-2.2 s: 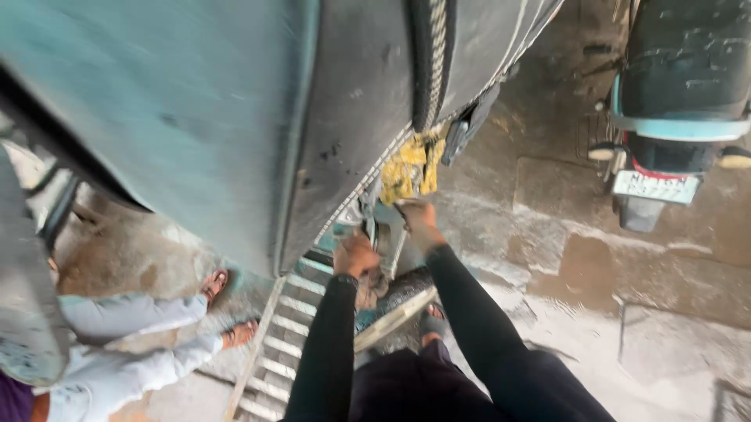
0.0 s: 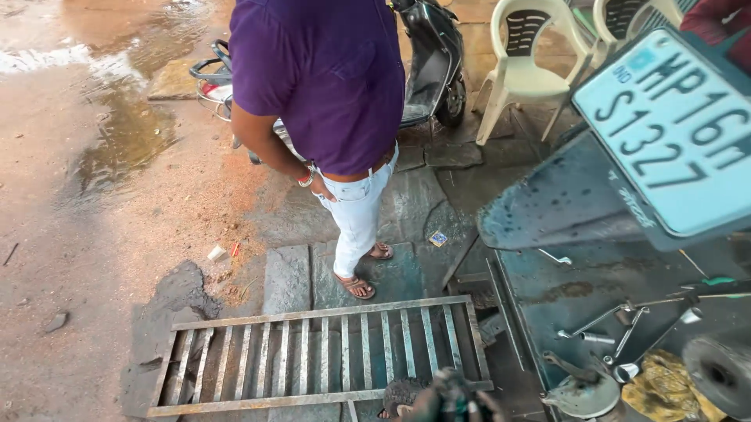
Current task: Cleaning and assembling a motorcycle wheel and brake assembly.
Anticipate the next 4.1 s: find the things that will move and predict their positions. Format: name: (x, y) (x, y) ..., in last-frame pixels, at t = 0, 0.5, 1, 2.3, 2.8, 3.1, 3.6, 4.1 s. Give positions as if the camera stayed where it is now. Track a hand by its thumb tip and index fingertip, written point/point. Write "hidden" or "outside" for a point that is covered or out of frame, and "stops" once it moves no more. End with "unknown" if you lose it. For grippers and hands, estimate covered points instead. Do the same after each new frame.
dirty dark rag with red patch: (452, 399) (456, 413) outside hidden hidden hidden outside outside
left hand: (436, 392)/(420, 399) (444, 404)/(441, 398) (456, 385)/(462, 391) unknown
right hand: (481, 401)/(488, 393) (481, 402)/(482, 394) (472, 402)/(479, 379) unknown

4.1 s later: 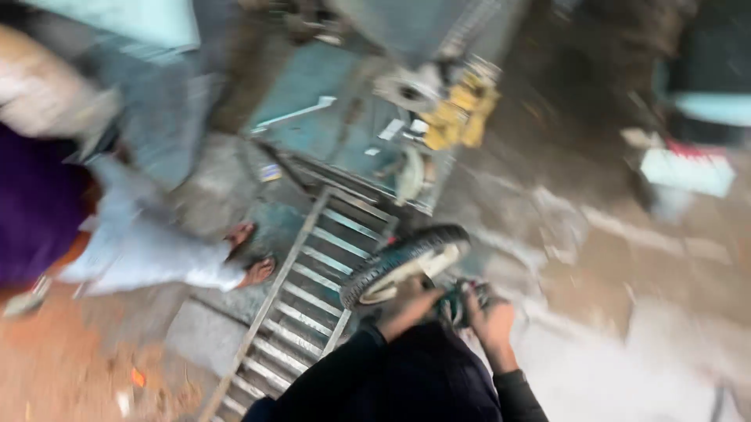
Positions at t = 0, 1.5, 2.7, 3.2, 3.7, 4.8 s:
dirty dark rag with red patch: (458, 305) (515, 393) (494, 257) (498, 274) (435, 311) (375, 337)
round metal drum brake plate with shoes: (411, 176) (431, 178) (393, 259) (396, 246) (388, 274) (477, 345)
left hand: (440, 291)/(431, 284) (416, 168)/(408, 160) (415, 257)/(425, 247) (411, 266)/(428, 248) (405, 307)/(428, 276) (362, 324)/(360, 303)
right hand: (465, 293)/(475, 292) (557, 409)/(547, 397) (507, 273)/(530, 255) (520, 271)/(524, 256) (430, 306)/(440, 290) (480, 383)/(479, 373)

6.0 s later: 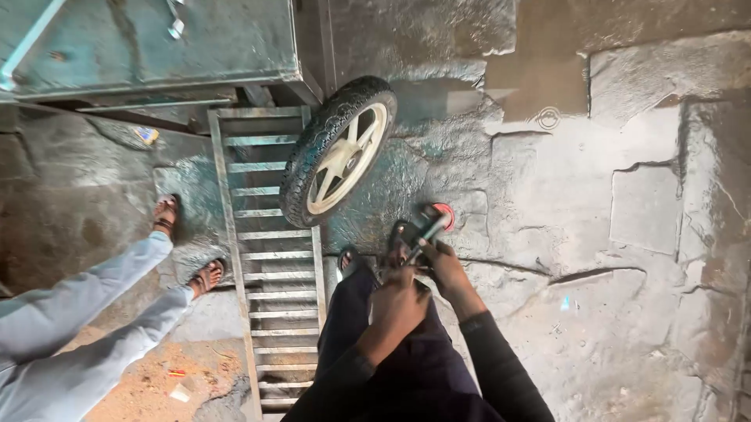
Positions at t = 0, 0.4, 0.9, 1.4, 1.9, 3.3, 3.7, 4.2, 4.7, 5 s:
dirty dark rag with red patch: (397, 293) (345, 309) (380, 222) (398, 235) (387, 230) (362, 216) hidden hidden hidden hidden
round metal drum brake plate with shoes: (415, 244) (380, 166) (371, 152) (357, 143) (354, 145) (352, 149) stops
left hand: (429, 292)/(414, 268) (351, 293)/(344, 299) (391, 228)/(387, 230) (405, 248)/(403, 245) (404, 247)/(399, 242) (357, 203)/(353, 205) (359, 160)/(329, 153) stops
right hand: (423, 242)/(418, 244) (370, 187)/(375, 181) (360, 170)/(368, 156) (348, 163)/(354, 148) (351, 176)/(366, 140) (352, 180)/(367, 143) (350, 183)/(365, 146) (351, 182)/(367, 148) (351, 183)/(367, 151) (356, 179)/(366, 147)

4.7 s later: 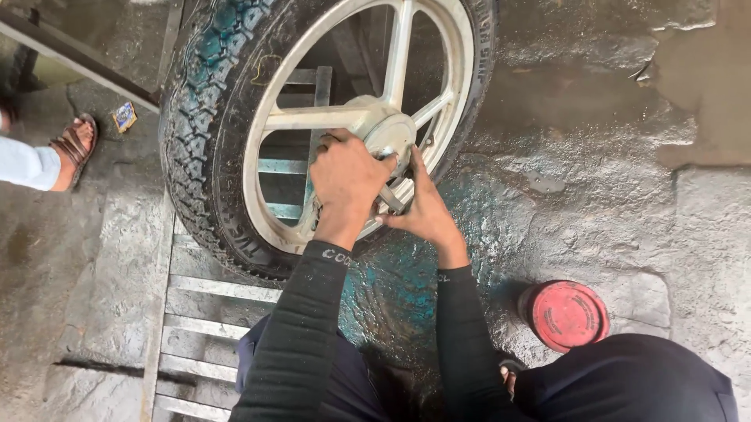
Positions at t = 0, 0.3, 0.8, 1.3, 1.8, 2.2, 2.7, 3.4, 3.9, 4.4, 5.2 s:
round metal drum brake plate with shoes: (391, 142) (391, 142) (401, 142) (405, 141) (407, 136) stops
left hand: (396, 160)/(324, 132) (395, 159)/(329, 138) (405, 158)/(338, 134) (409, 157)/(342, 137) (411, 152)/(344, 130) (413, 153)/(342, 129) (414, 154)/(361, 144) (414, 152)/(359, 141) (410, 151)/(343, 130) (408, 149)/(358, 143) (411, 151)/(340, 123)
right hand: (385, 213)/(420, 141) (398, 206)/(422, 141) (388, 219)/(428, 143) (412, 202)/(432, 137) (395, 210)/(436, 135) (416, 195)/(436, 129) (397, 206)/(437, 135) (398, 203)/(433, 131) (415, 193)/(434, 124) (398, 201)/(431, 130) (402, 201)/(432, 128)

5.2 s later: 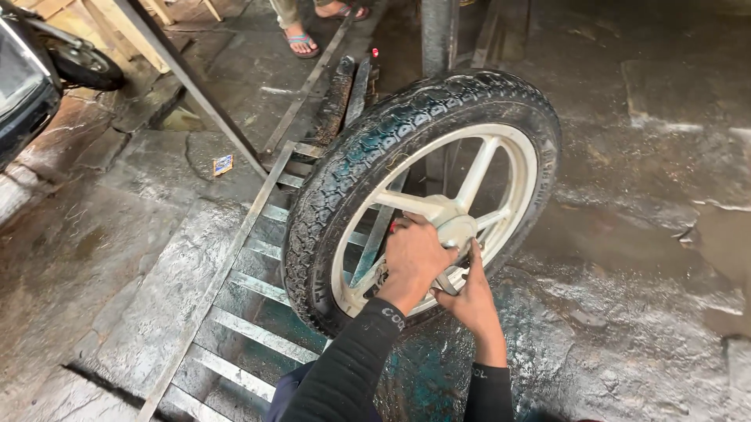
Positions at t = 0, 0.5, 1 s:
right hand: (434, 293)/(478, 239) (434, 286)/(480, 234) (450, 281)/(492, 233)

